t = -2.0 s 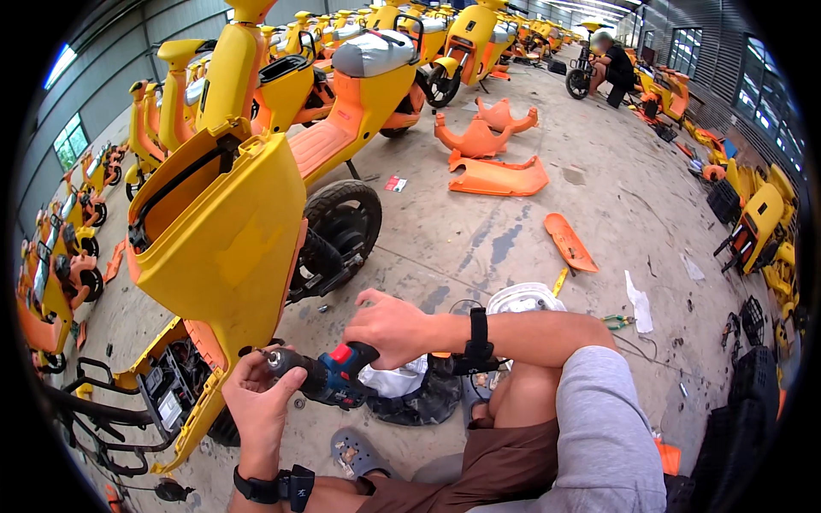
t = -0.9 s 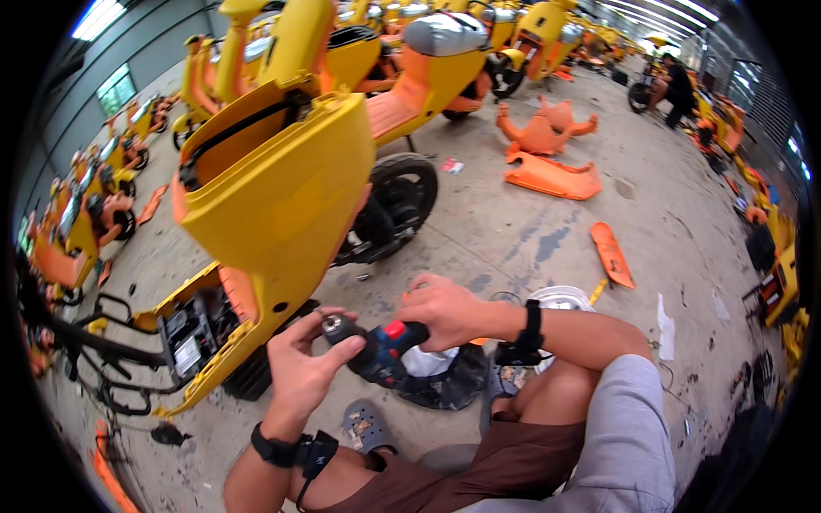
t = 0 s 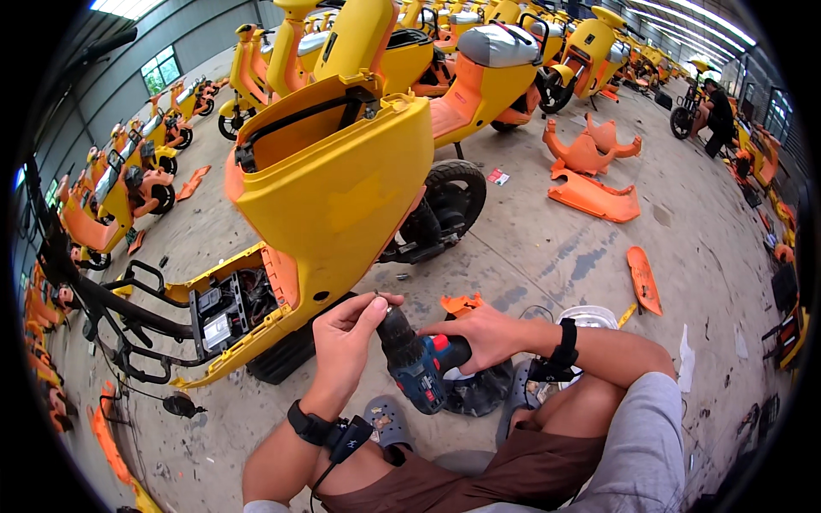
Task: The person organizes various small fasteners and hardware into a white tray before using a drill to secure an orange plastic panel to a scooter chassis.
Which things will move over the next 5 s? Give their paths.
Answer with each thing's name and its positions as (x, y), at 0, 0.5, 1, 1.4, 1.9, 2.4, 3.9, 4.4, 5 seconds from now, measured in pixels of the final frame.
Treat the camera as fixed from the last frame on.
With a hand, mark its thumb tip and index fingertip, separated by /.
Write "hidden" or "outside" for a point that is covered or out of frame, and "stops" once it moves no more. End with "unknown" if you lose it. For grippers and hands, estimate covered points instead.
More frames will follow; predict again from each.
blue cordless drill: (416, 362) (392, 305) (381, 305) (377, 308) (396, 318) (411, 316) (440, 295) (444, 296) (572, 286)
left hand: (381, 304)/(390, 297) (393, 306)/(395, 296) (401, 306)/(392, 305) (398, 307)/(393, 308) (409, 314)/(412, 318) (421, 324)/(417, 321) (457, 385)/(455, 373) (455, 382)/(454, 372) (324, 341)/(326, 345)
right hand: (463, 364)/(424, 331) (440, 344)/(416, 285) (423, 346)/(414, 294) (423, 349)/(414, 296) (433, 344)/(424, 302) (434, 342)/(434, 304) (437, 341)/(432, 324) (446, 340)/(437, 315) (561, 314)/(570, 295)

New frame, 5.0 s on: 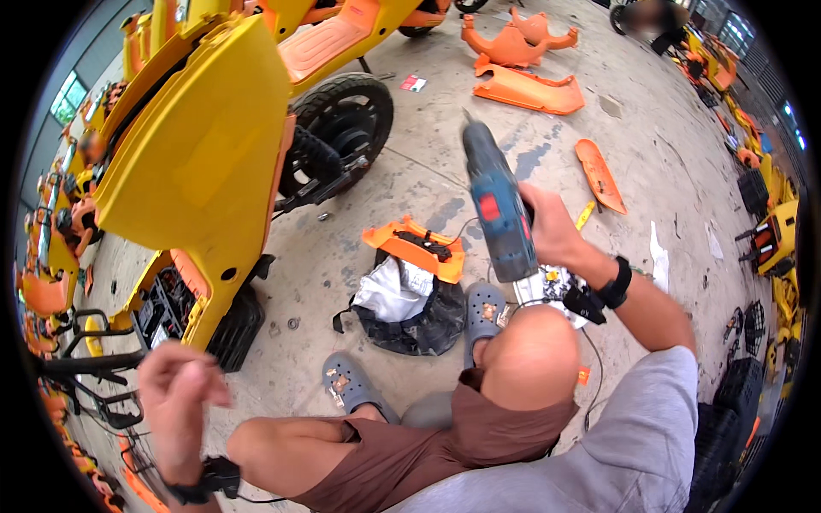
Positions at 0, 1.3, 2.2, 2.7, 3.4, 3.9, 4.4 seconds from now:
blue cordless drill: (498, 205) hidden hidden (565, 379) stops
orange plastic panel with black wired module: (416, 248) (402, 243) (404, 273) (426, 275) (425, 278) stops
left hand: (192, 361)/(202, 361) (373, 281)/(387, 267) (371, 324)/(375, 318) (370, 318)/(374, 313) (368, 323)/(375, 318) stops
right hand: (495, 236)/(505, 209) (550, 402)/(562, 391) (547, 399)/(555, 389) (557, 319)/(558, 317) (557, 304)/(561, 305) (565, 309)/(568, 310) (548, 322)/(552, 320)

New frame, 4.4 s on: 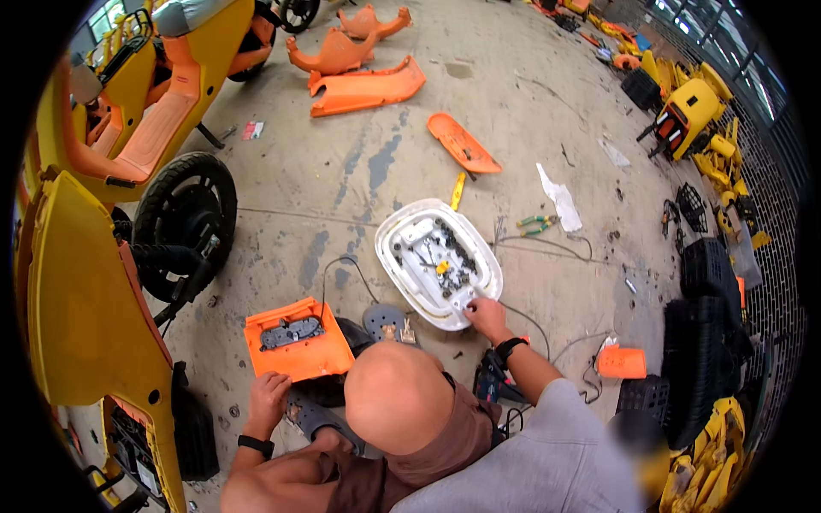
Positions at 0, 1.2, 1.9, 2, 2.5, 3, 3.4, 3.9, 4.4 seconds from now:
left hand: (287, 388)/(290, 381) (295, 380)/(297, 373) (297, 374)/(296, 370) (297, 374)/(296, 369) (297, 378)/(297, 374) (297, 379)/(299, 374) (296, 381)/(296, 379) stops
right hand: (468, 311)/(472, 306) (338, 281)/(334, 278) (295, 297)/(292, 299) (295, 299)/(291, 301) (298, 304)/(295, 305) (296, 304)/(299, 304) (297, 306)/(304, 310) (296, 308)/(301, 311) (286, 313)/(301, 298)

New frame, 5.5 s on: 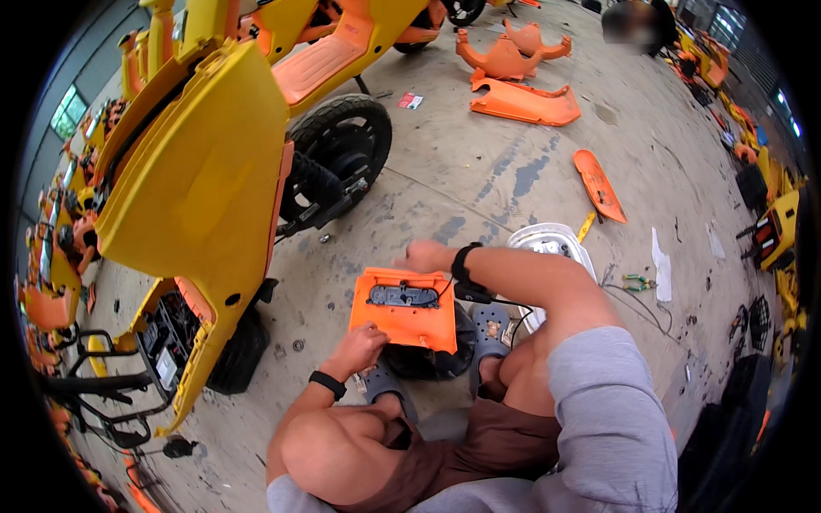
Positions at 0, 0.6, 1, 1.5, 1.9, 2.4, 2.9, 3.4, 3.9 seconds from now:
orange plastic panel with black wired module: (404, 308) (403, 308) (402, 305) (404, 303) (403, 303) (401, 304) (401, 304) (402, 302) (426, 302)
left hand: (381, 346)/(386, 342) (382, 345)/(388, 340) (381, 342)/(387, 336) (380, 341)/(387, 335) (380, 338)/(387, 332) (381, 338)/(386, 332) (380, 339)/(388, 332) (379, 339)/(387, 333) (403, 337)/(411, 331)
right hand: (398, 273)/(411, 263) (442, 301)/(441, 302) (439, 302)/(436, 300) (441, 304)/(443, 300) (443, 301)/(445, 300) (444, 301)/(446, 298) (443, 295)/(442, 294) (441, 301)/(443, 300) (465, 302)/(464, 299)

